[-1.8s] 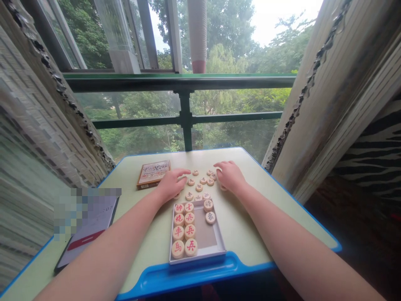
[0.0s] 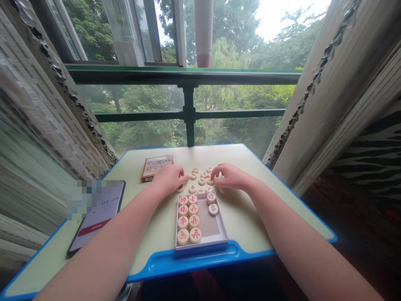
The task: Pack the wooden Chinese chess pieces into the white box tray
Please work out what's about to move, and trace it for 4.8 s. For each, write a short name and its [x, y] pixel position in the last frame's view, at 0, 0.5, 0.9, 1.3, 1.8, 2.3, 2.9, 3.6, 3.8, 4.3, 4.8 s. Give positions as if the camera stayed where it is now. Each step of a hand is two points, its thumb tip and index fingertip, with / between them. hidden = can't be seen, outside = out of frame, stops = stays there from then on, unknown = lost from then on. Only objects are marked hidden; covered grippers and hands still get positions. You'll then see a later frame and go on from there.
left hand: [188, 176]/[183, 178] [179, 189]/[182, 184] [187, 185]/[188, 180] [192, 182]/[189, 179] [198, 183]/[203, 183] [193, 181]/[200, 182] [193, 177]/[197, 177] [196, 179]/[198, 180] [197, 178]/[198, 180] [195, 178]/[197, 178] [203, 180]/[203, 176]
right hand: [216, 181]/[211, 179] [215, 181]/[210, 178] [214, 180]/[209, 178] [217, 176]/[212, 174] [212, 183]/[206, 179] [209, 181]/[205, 175] [212, 179]/[206, 176] [206, 182]/[205, 179] [206, 182]/[205, 179] [206, 182]/[205, 179] [205, 179]/[204, 175]

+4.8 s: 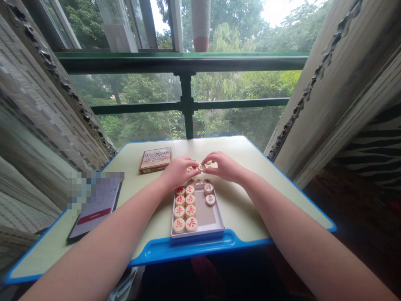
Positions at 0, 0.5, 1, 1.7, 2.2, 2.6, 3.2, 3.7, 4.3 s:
round wooden chess piece with black character: [202, 167] [201, 164] [201, 166] [202, 166] [213, 187] [209, 194] [209, 201] stops
left hand: [200, 171]/[201, 167] [200, 167]/[202, 165] [201, 168]/[202, 164] [202, 172]/[202, 167] [209, 194]/[213, 184] [204, 192]/[204, 182] [213, 206]/[206, 202] [213, 207]/[209, 201] [212, 206]/[206, 202]
right hand: [203, 170]/[202, 167] [205, 166]/[202, 163] [205, 168]/[203, 166] [207, 171]/[203, 167] [218, 193]/[216, 186] [213, 202]/[213, 194] [212, 203]/[211, 196] stops

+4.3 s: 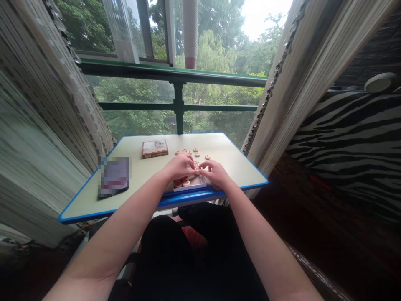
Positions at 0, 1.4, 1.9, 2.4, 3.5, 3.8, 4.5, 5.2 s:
left hand: [199, 172]/[195, 172] [182, 146]/[184, 145] [176, 147]/[182, 147] [180, 149]/[183, 148] [186, 151]/[188, 151] [186, 149]/[187, 149] [190, 153]/[190, 149] [192, 152]/[192, 151]
right hand: [200, 170]/[199, 168] [200, 145]/[197, 144] [203, 144]/[201, 142] [204, 144]/[202, 143] [198, 155]/[198, 151] [198, 154]/[198, 153] [195, 154]/[195, 151] [194, 153]/[193, 151]

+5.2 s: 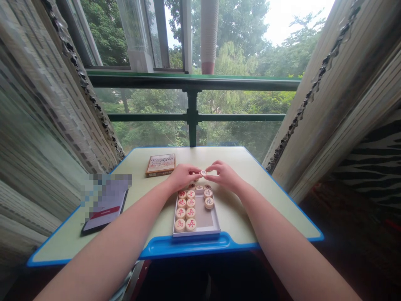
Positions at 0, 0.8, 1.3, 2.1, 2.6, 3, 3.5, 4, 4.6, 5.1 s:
round wooden chess piece with black character: [204, 172] [203, 172] [204, 170] [209, 186] [210, 202] [211, 206] [210, 208] [210, 211] stops
left hand: [202, 175]/[203, 173] [202, 174]/[204, 171] [202, 174]/[204, 170] [210, 193]/[210, 187] [207, 209]/[207, 196] [211, 217]/[210, 208] [211, 218]/[210, 210] [211, 219]/[210, 213] [213, 223]/[208, 217] [208, 219]/[209, 219]
right hand: [205, 176]/[205, 172] [205, 174]/[203, 170] [205, 174]/[204, 169] [211, 192]/[210, 184] [212, 211]/[210, 200] [214, 215]/[211, 204] [215, 217]/[212, 207] [215, 217]/[211, 211] [210, 220]/[214, 214] [211, 221]/[213, 213]

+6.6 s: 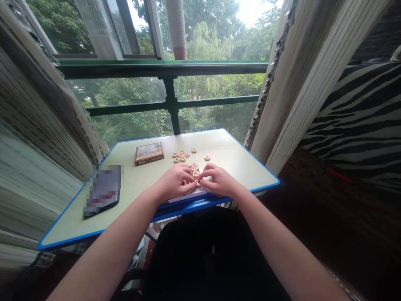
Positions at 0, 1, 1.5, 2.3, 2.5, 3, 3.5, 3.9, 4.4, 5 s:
left hand: [197, 183]/[196, 188] [174, 143]/[176, 143] [178, 152]/[180, 151] [179, 152]/[181, 152] [179, 153]/[180, 152] [173, 151]/[177, 149] [173, 154]/[179, 149] [169, 154]/[176, 153] [177, 155]/[177, 154] [179, 155]/[177, 150]
right hand: [201, 181]/[197, 182] [197, 152]/[193, 152] [193, 153]/[188, 152] [190, 155]/[191, 155] [191, 155]/[191, 155] [193, 154]/[192, 154] [201, 147]/[197, 146] [189, 154]/[185, 157] [190, 156]/[188, 156] [190, 154]/[187, 153]

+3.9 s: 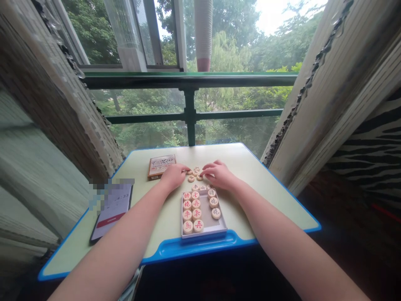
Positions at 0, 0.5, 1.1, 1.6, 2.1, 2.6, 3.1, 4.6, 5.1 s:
round wooden chess piece with black character: [199, 177] [202, 177] [202, 177] [201, 172] [201, 172] [201, 171] [207, 179] [219, 219] [217, 217]
left hand: [183, 171]/[190, 169] [191, 174]/[191, 171] [194, 174]/[192, 168] [202, 176]/[199, 166] [201, 175]/[200, 170] [200, 175]/[200, 168] [209, 186]/[209, 178] [215, 215]/[218, 216] [215, 219]/[215, 216]
right hand: [205, 175]/[200, 177] [206, 176]/[204, 175] [206, 175]/[203, 173] [202, 176]/[200, 171] [204, 175]/[202, 171] [203, 174]/[202, 171] [210, 183]/[207, 178] [219, 218]/[218, 212] [219, 217]/[218, 211]

